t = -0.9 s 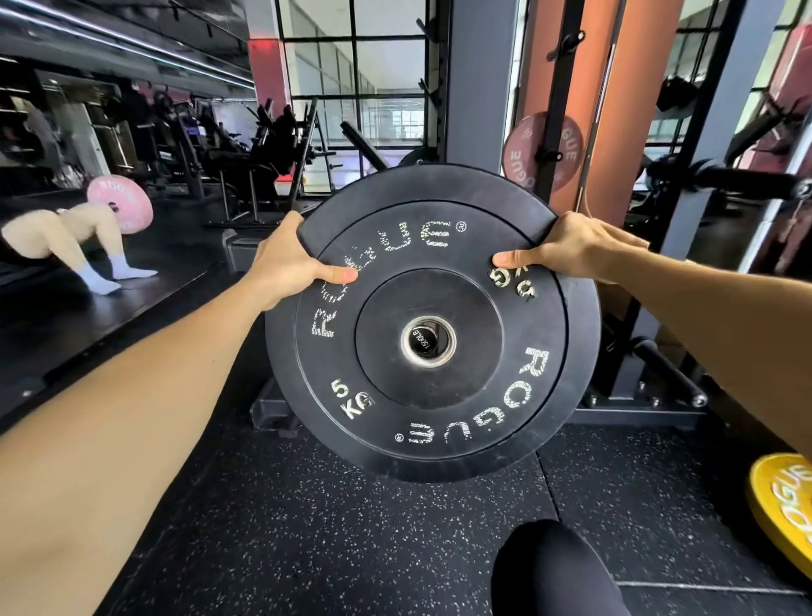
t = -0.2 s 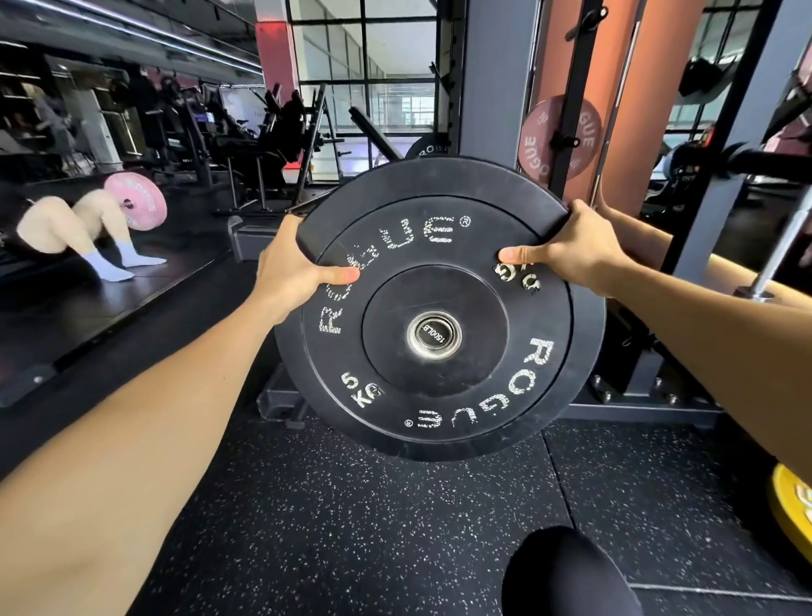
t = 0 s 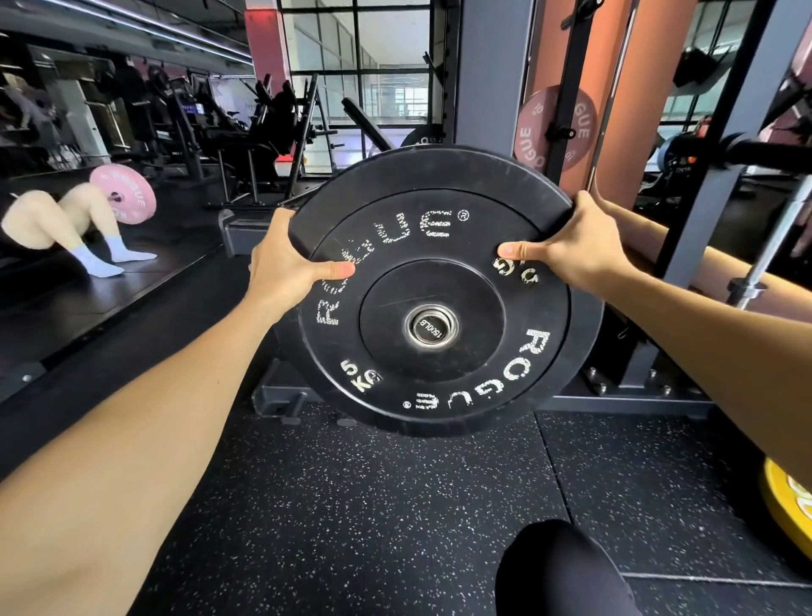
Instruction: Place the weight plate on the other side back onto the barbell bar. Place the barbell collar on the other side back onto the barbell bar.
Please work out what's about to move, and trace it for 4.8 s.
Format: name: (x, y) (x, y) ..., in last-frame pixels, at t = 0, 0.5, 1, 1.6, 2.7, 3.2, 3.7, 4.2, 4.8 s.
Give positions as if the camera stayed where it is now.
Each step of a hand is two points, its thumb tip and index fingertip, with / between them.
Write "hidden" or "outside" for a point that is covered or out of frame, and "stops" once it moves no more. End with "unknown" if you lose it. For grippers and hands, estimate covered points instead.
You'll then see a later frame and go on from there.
black 5 kg Rogue weight plate: (433, 312) (433, 280) (433, 246) (434, 229) stops
black barbell collar: hidden hidden (300, 213) (300, 213) (300, 213) (300, 213) (299, 217) (286, 222) (324, 207)
left hand: (359, 265)/(314, 223) (380, 231)/(339, 197) (389, 208)/(358, 183) (396, 197)/(370, 174) (277, 146)/(273, 158) (292, 198)/(290, 195) (291, 228)/(290, 222) (275, 228)/(277, 223) (306, 189)/(313, 201)
right hand: (489, 247)/(545, 214) (483, 221)/(527, 201) (468, 197)/(503, 179) (463, 188)/(495, 171) (380, 134)/(382, 124) (322, 186)/(327, 190) (326, 212)/(326, 210) (310, 214)/(308, 209) (363, 188)/(361, 188)

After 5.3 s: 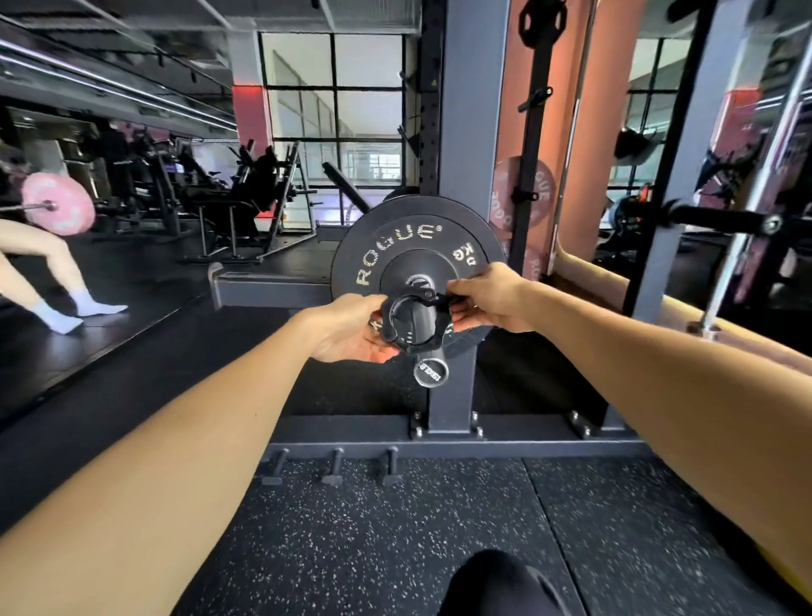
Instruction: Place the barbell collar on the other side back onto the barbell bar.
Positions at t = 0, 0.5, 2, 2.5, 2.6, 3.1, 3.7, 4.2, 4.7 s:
black barbell collar: (416, 320) (430, 367) (420, 291) (421, 284) stops
left hand: (393, 302)/(396, 331) (409, 348)/(412, 368) (400, 288)/(406, 303) (401, 284)/(408, 292) (400, 282)/(407, 291) (402, 280)/(412, 290) (401, 274)/(410, 294) (410, 268)/(422, 292) (408, 273)/(418, 294)
right hand: (446, 287)/(447, 302) (466, 342)/(464, 351) (443, 287)/(441, 294) (443, 281)/(440, 289) (445, 280)/(440, 288) (420, 253)/(432, 267) (426, 257)/(431, 274) (434, 289)/(429, 296) (435, 288)/(429, 297)

